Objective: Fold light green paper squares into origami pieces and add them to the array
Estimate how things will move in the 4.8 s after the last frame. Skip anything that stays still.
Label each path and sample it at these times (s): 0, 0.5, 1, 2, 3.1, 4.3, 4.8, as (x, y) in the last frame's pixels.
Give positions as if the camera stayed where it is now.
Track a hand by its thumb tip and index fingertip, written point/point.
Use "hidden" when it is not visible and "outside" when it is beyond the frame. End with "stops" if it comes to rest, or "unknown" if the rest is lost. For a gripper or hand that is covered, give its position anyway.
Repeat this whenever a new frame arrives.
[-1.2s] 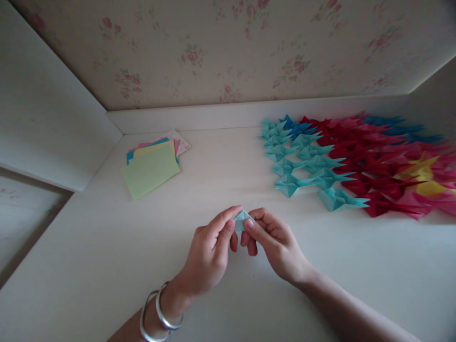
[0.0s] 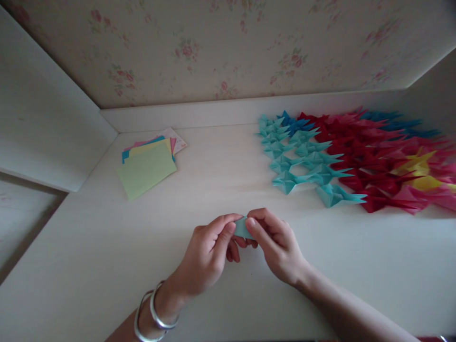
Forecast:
turquoise origami piece: (243, 228) (243, 228) (242, 233) (238, 219) (241, 224) stops
left hand: (235, 224)/(246, 220) (239, 227)/(246, 223) (238, 228)/(245, 233) (224, 214)/(232, 208) (234, 222)/(241, 223) (231, 220)/(237, 224) (229, 218)/(233, 224)
right hand: (247, 221)/(245, 229) (247, 220)/(246, 230) (244, 223)/(244, 232) (250, 216)/(243, 215) (246, 220)/(240, 221) (245, 219)/(236, 219) (248, 214)/(239, 213)

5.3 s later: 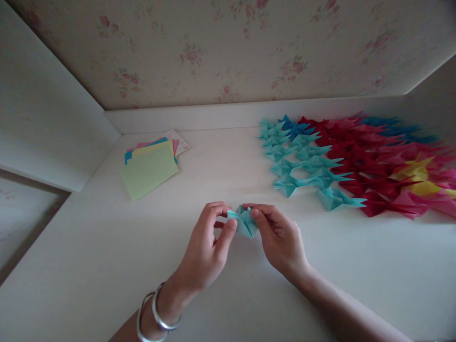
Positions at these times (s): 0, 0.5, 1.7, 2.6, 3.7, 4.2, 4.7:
turquoise origami piece: (244, 221) (245, 221) (265, 214) (298, 198) (297, 204) stops
light green paper square: (150, 171) (150, 171) (150, 171) (150, 171) (150, 171) (136, 163) (210, 197)
left hand: (234, 220)/(234, 211) (233, 218)/(234, 225) (240, 220)/(246, 223) (280, 202)/(283, 205) (150, 191)/(151, 176) (120, 170)/(127, 174) (180, 199)/(182, 205)
right hand: (253, 211)/(246, 209) (261, 206)/(253, 206) (300, 207)/(292, 209) (331, 200)/(318, 197) (234, 244)/(222, 247) (226, 240)/(219, 242) (242, 213)/(237, 189)

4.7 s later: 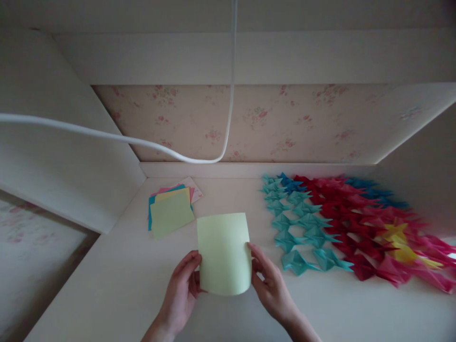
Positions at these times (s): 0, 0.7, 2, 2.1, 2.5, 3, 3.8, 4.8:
light green paper square: (224, 254) (225, 252) (228, 259) (227, 259) (228, 250) (229, 260) (217, 267) (219, 258)
left hand: (202, 256)/(202, 260) (203, 254)/(198, 233) (213, 270)/(214, 255) (212, 269)/(213, 255) (212, 261)/(210, 272) (217, 268)/(221, 253) (211, 255)/(213, 240) (208, 254)/(212, 241)
right hand: (250, 270)/(246, 246) (245, 267)/(244, 250) (249, 267)/(244, 259) (249, 266)/(243, 260) (249, 264)/(243, 265) (247, 244)/(252, 232) (229, 239)/(233, 230) (231, 239)/(225, 244)

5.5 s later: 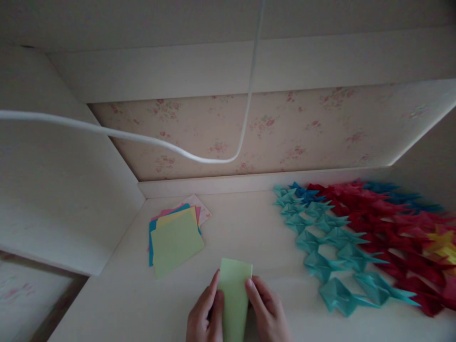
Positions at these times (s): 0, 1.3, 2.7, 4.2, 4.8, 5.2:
light green paper square: (235, 297) (241, 312) (227, 299) (227, 296) (229, 293) (265, 310)
left hand: (219, 293)/(220, 274) (224, 294)/(223, 274) (211, 296)/(209, 274) (212, 296)/(214, 288) (215, 294)/(216, 286) (250, 303)/(247, 290)
right hand: (245, 283)/(239, 288) (250, 311)/(256, 341) (242, 323)/outside (242, 326)/(241, 341) (242, 334)/outside (275, 304)/(267, 323)

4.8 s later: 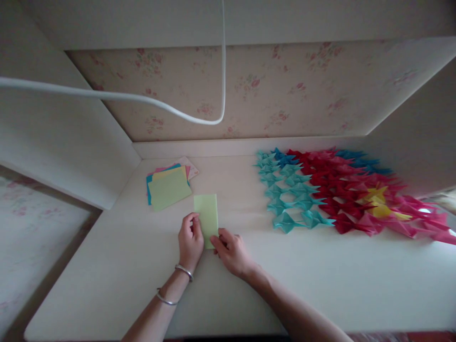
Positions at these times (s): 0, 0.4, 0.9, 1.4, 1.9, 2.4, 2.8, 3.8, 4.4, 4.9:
light green paper square: (207, 219) (230, 226) (231, 216) (238, 208) (235, 211) (239, 208) (228, 220) (227, 235) (225, 230) (225, 235)
left hand: (197, 218)/(199, 215) (219, 221)/(220, 216) (221, 216)/(223, 216) (235, 237)/(237, 233) (229, 224)/(231, 240) (231, 230)/(232, 230) (208, 216)/(216, 210) (227, 225)/(228, 220) (222, 222)/(220, 209) (222, 222)/(222, 214)
right hand: (213, 238)/(218, 248) (237, 222)/(232, 234) (240, 220)/(235, 220) (240, 228)/(235, 209) (243, 223)/(238, 207) (238, 225)/(233, 217) (240, 224)/(234, 235) (232, 225)/(230, 234) (234, 224)/(233, 227) (233, 227)/(231, 229)

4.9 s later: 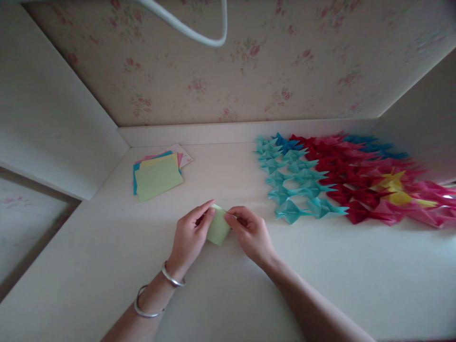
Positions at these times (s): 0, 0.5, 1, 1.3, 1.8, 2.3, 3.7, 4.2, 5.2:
light green paper square: (218, 225) (219, 231) (228, 231) (231, 232) (227, 230) (227, 233) (216, 231) (213, 226) (211, 229)
left hand: (215, 211)/(216, 201) (215, 211)/(215, 208) (221, 215)/(220, 214) (220, 216)/(222, 214) (219, 214)/(219, 214) (219, 218)/(221, 216) (210, 215)/(214, 213) (204, 215)/(212, 212) (202, 209)/(206, 209)
right hand: (227, 216)/(226, 219) (227, 216)/(226, 219) (230, 209)/(229, 213) (234, 208)/(232, 215) (233, 207)/(228, 211) (222, 218)/(226, 210) (225, 222)/(222, 222) (223, 222)/(220, 225) (220, 222)/(220, 226)

